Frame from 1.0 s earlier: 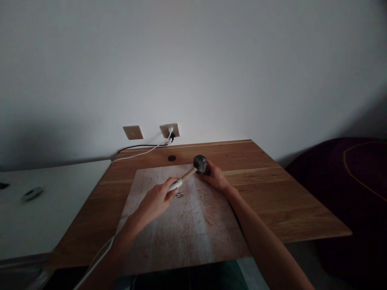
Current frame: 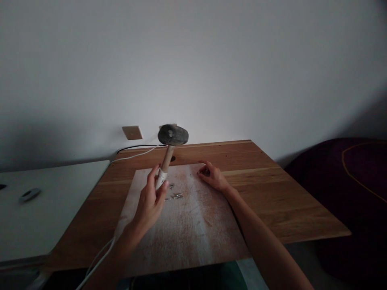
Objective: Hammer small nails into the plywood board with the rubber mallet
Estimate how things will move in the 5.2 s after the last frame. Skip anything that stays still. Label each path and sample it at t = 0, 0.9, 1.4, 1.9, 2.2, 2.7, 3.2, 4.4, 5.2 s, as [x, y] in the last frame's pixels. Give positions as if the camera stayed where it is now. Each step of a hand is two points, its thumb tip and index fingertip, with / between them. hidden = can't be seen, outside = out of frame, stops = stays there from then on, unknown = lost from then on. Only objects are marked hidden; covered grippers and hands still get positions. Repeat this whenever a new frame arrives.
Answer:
rubber mallet with wooden handle: [169, 151] [190, 175] [190, 174] [175, 170] [155, 173] [155, 174] [157, 175] [157, 174] [161, 176]
left hand: [165, 183]/[157, 166] [175, 197]/[182, 180] [175, 196]/[182, 178] [164, 193]/[168, 176] [148, 199]/[148, 184] [147, 203]/[147, 186] [147, 203]/[147, 187] [148, 203]/[147, 189] [151, 204]/[151, 189]
right hand: [200, 175]/[197, 163] [200, 176]/[198, 163] [200, 176]/[199, 162] [199, 175]/[199, 162] [199, 175]/[199, 161] [183, 194]/[171, 190] [189, 179]/[185, 179] [191, 175]/[187, 174] [191, 175]/[189, 175]

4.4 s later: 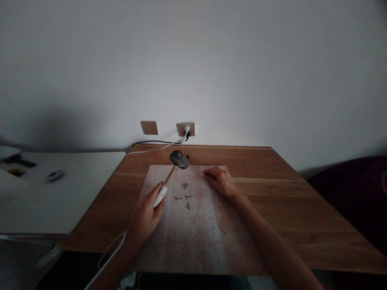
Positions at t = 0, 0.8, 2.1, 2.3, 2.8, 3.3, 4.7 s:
rubber mallet with wooden handle: [173, 171] [177, 174] [194, 175] stops
left hand: [163, 198]/[162, 184] [165, 200]/[165, 185] [179, 195]/[185, 182] [179, 194]/[185, 181] [178, 196]/[184, 184] stops
right hand: [206, 176]/[201, 174] [206, 176]/[204, 176] [205, 178]/[205, 160] stops

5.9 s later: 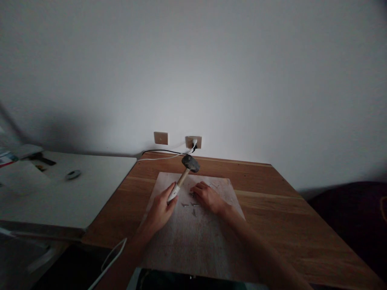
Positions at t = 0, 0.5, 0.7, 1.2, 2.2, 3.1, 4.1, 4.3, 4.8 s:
rubber mallet with wooden handle: [185, 174] [186, 174] [186, 174] [188, 175] [188, 175] [191, 180] stops
left hand: [176, 196]/[177, 183] [176, 196]/[178, 184] [176, 197]/[178, 184] [177, 197]/[178, 184] [178, 197]/[178, 184] [176, 198]/[180, 185] stops
right hand: [195, 193]/[191, 195] [199, 192]/[195, 193] [206, 181]/[200, 178] [206, 183]/[201, 182] [205, 186]/[201, 176] [204, 186]/[202, 174] stops

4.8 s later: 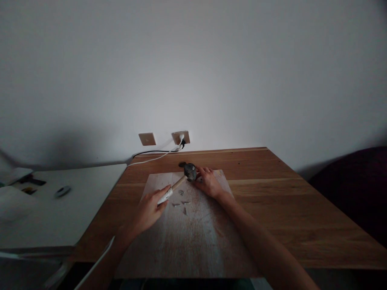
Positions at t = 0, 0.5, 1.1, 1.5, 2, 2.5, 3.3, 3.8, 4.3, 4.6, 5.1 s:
rubber mallet with wooden handle: [181, 180] [183, 178] [183, 180] [184, 180] [183, 180] [179, 179] [185, 179] [185, 179] [184, 177] [180, 171] [181, 174]
right hand: [196, 182]/[192, 169] [192, 183]/[193, 169] [191, 184]/[193, 166] [191, 185]/[193, 165] [192, 184]/[194, 164] stops

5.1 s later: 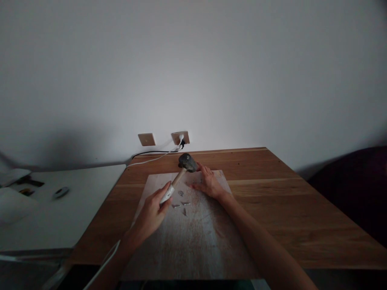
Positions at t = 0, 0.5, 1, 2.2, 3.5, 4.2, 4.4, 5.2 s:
rubber mallet with wooden handle: [181, 174] [186, 180] [183, 180] [163, 166] [167, 167] [168, 168] stops
left hand: [170, 197]/[171, 182] [173, 203]/[177, 187] [172, 203]/[175, 189] [158, 188]/[160, 182] [161, 188]/[162, 183] stops
right hand: [193, 184]/[196, 163] [192, 186]/[195, 162] [192, 185]/[196, 162] [187, 207]/[185, 207] [193, 176]/[191, 177] [188, 183]/[187, 184] stops

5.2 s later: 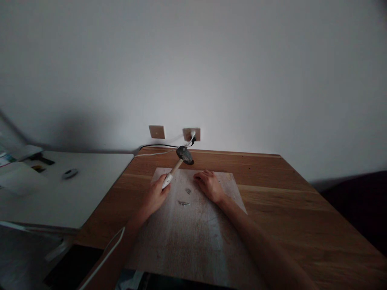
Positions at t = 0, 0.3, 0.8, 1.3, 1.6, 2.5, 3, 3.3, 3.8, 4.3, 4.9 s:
rubber mallet with wooden handle: [178, 164] [178, 164] [179, 165] [179, 165] [179, 165] [181, 168] [178, 175] [183, 178] [182, 178] stops
left hand: [169, 184]/[171, 179] [169, 184]/[171, 178] [170, 184]/[172, 179] [169, 184]/[171, 179] [170, 184]/[172, 180] [171, 186]/[174, 180] [166, 195]/[168, 188] [169, 197]/[173, 193] [167, 198]/[171, 192] stops
right hand: [196, 179]/[193, 179] [195, 180]/[192, 181] [195, 180]/[192, 175] [196, 181]/[193, 174] [196, 180]/[193, 173] [196, 181]/[194, 172] [196, 180]/[196, 164] stops

